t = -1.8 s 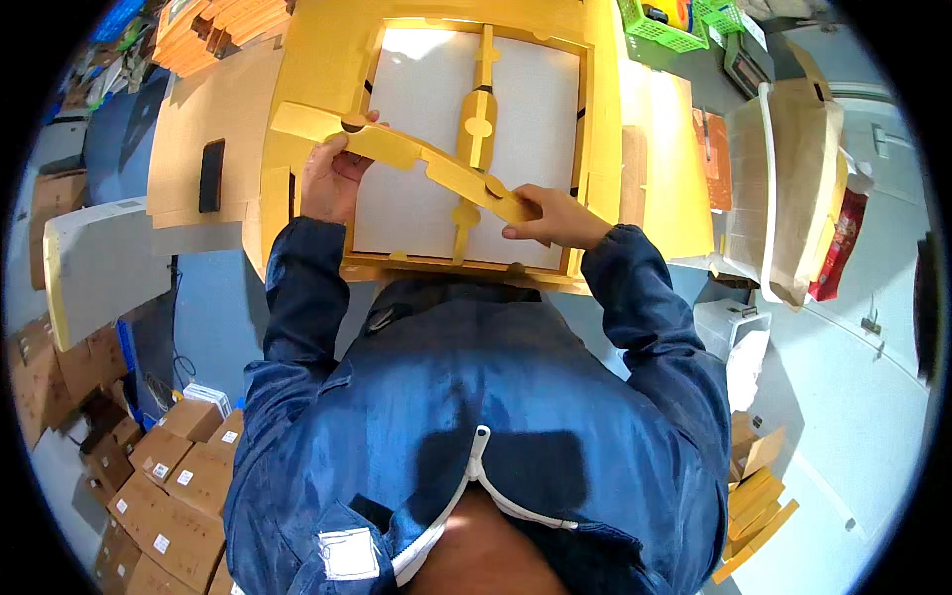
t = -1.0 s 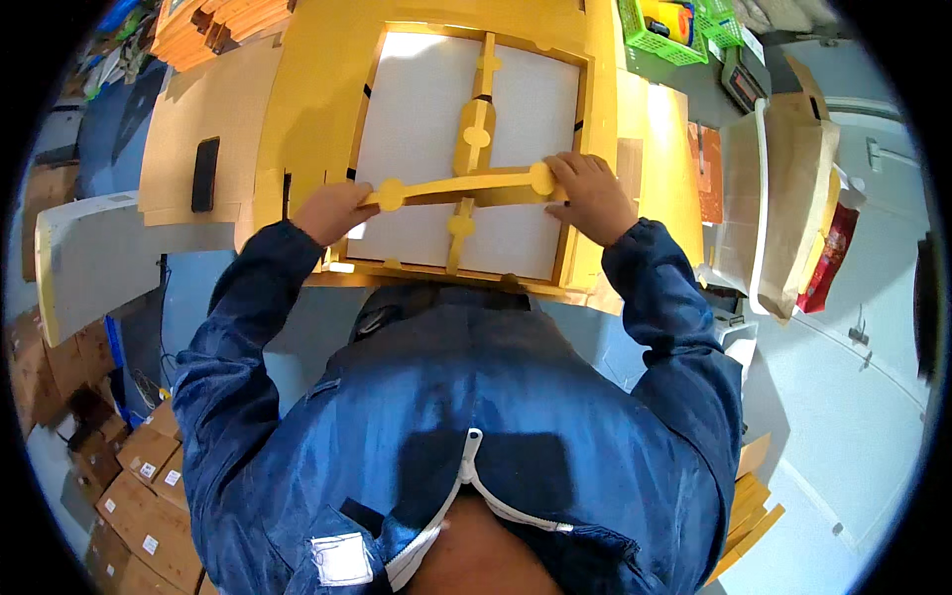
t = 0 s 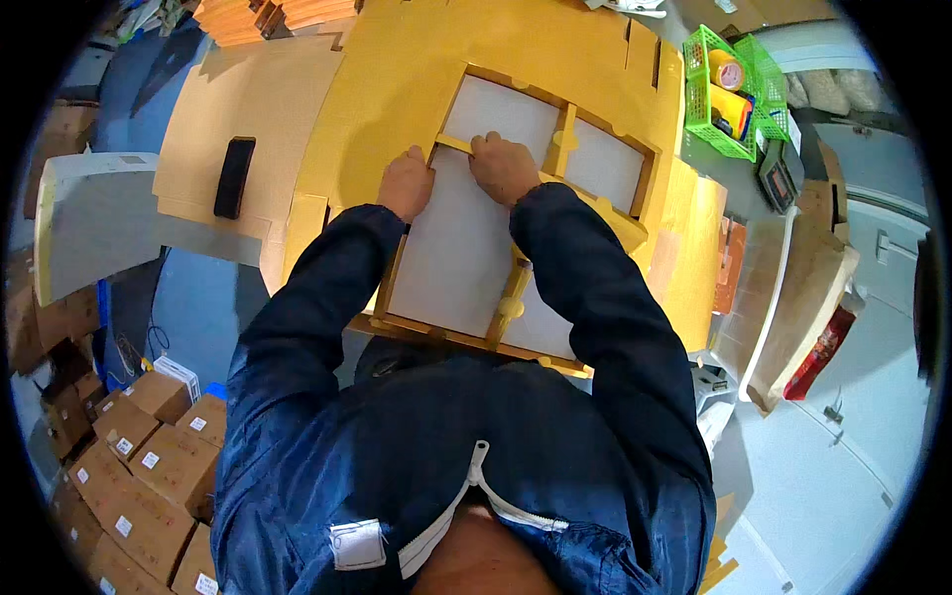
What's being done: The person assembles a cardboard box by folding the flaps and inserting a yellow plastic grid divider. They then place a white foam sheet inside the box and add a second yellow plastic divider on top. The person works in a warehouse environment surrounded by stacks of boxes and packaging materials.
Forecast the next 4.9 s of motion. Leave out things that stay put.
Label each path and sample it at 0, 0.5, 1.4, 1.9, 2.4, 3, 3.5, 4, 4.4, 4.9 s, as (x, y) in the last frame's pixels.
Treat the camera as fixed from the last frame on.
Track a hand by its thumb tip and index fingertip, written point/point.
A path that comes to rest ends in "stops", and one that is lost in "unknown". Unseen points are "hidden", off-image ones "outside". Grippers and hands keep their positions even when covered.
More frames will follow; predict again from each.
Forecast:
left hand: (431, 169)/(418, 162) (501, 161)/(510, 151) (529, 188)/(522, 182) (532, 191)/(529, 184) (540, 190)/(532, 178) (596, 207)/(603, 202) (589, 203)/(591, 198) (593, 200)/(593, 198) (604, 203)/(603, 196) (627, 246)/(638, 235)
right hand: (480, 155)/(484, 154) (551, 193)/(572, 178) (559, 182)/(566, 183) (562, 186)/(568, 193) (566, 191)/(573, 173) (605, 258)/(617, 256) (608, 254)/(615, 252) (609, 253)/(618, 248) (617, 241)/(623, 236) (642, 304)/(639, 308)

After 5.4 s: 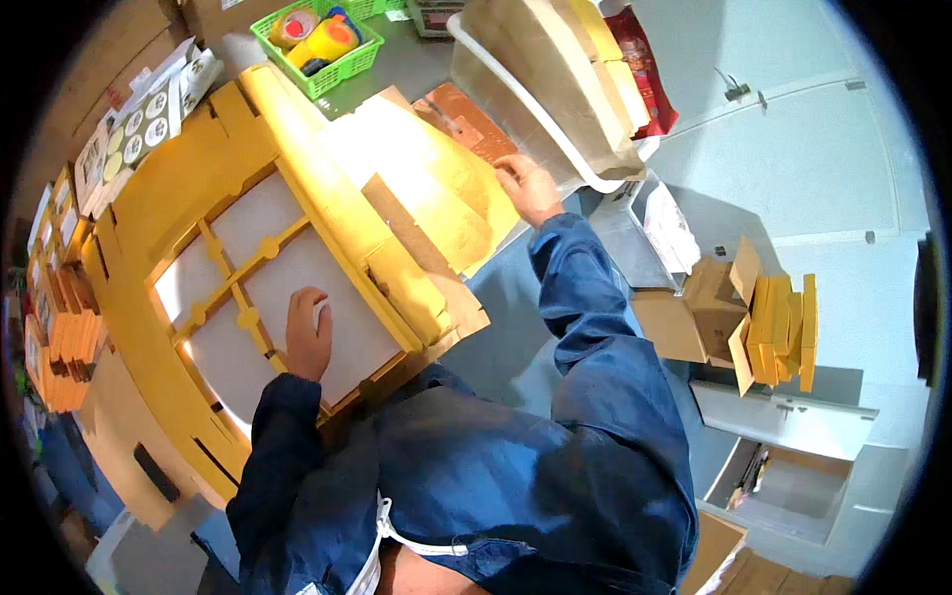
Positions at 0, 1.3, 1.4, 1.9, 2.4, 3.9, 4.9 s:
yellow divider strip with round tabs: hidden hidden hidden (575, 57) (614, 32) (255, 399) (305, 385)
left hand: (324, 307)/(322, 295) (296, 302)/(293, 293) (295, 304)/(293, 295) (296, 306)/(294, 301) (298, 299)/(295, 288) (187, 410)/(197, 379) (264, 447)/(244, 431)
right hand: (502, 171)/(502, 164) (579, 116)/(586, 102) (579, 117)/(585, 104) (599, 109)/(602, 104) (635, 91)/(636, 84) (325, 422)/(312, 372) (382, 333)/(369, 314)

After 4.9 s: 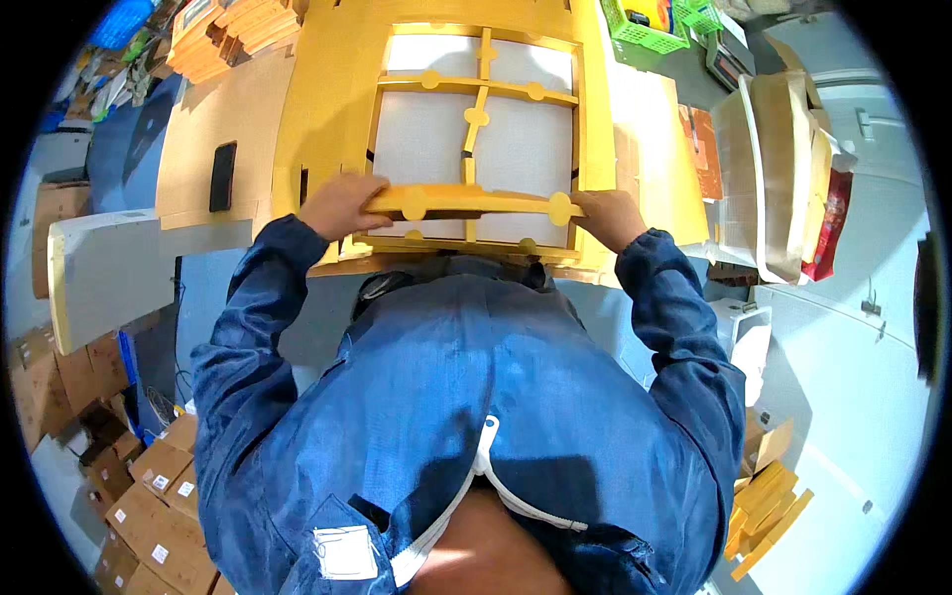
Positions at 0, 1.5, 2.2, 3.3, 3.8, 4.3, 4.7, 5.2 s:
yellow divider strip with round tabs: (479, 201) (466, 160) (474, 153) (472, 154) (460, 160) (458, 161) (484, 146) (485, 158)
left hand: (387, 217)/(380, 190) (432, 163)/(435, 140) (484, 172)/(473, 168) (557, 175)/(556, 165) (542, 179)/(540, 173) (543, 168)/(544, 163) (428, 138)/(406, 116) (387, 194)/(367, 185)
right hand: (571, 220)/(571, 200) (478, 173)/(496, 149) (485, 161)/(495, 159) (565, 217)/(583, 202) (565, 216)/(573, 207) (562, 207)/(570, 198) (545, 145)/(558, 117) (542, 150)/(557, 133)

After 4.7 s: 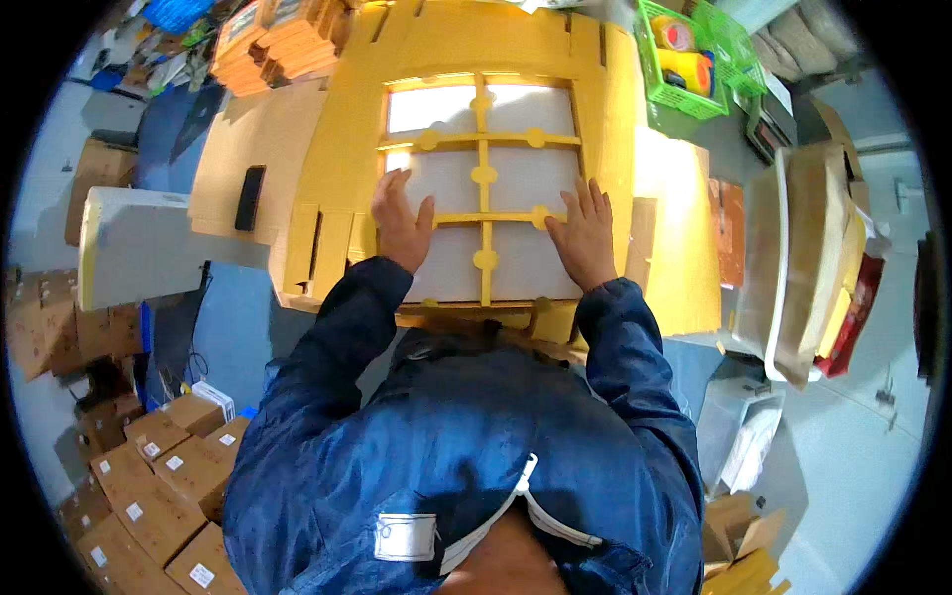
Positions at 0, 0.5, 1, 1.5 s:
yellow divider strip with round tabs: (482, 137) (491, 141) (541, 135) (551, 140)
yellow divider strip with round tabs: (485, 217) (497, 222) (522, 209) (531, 212)
yellow cardboard tray with white lining: (483, 186) (493, 189) (528, 176) (535, 180)
left hand: (430, 203)/(411, 179) (395, 246)/(379, 232) (395, 191)/(396, 171) (295, 241)/(286, 230)
right hand: (550, 221)/(569, 192) (551, 223)/(570, 206) (577, 283)/(605, 270) (597, 269)/(612, 261)

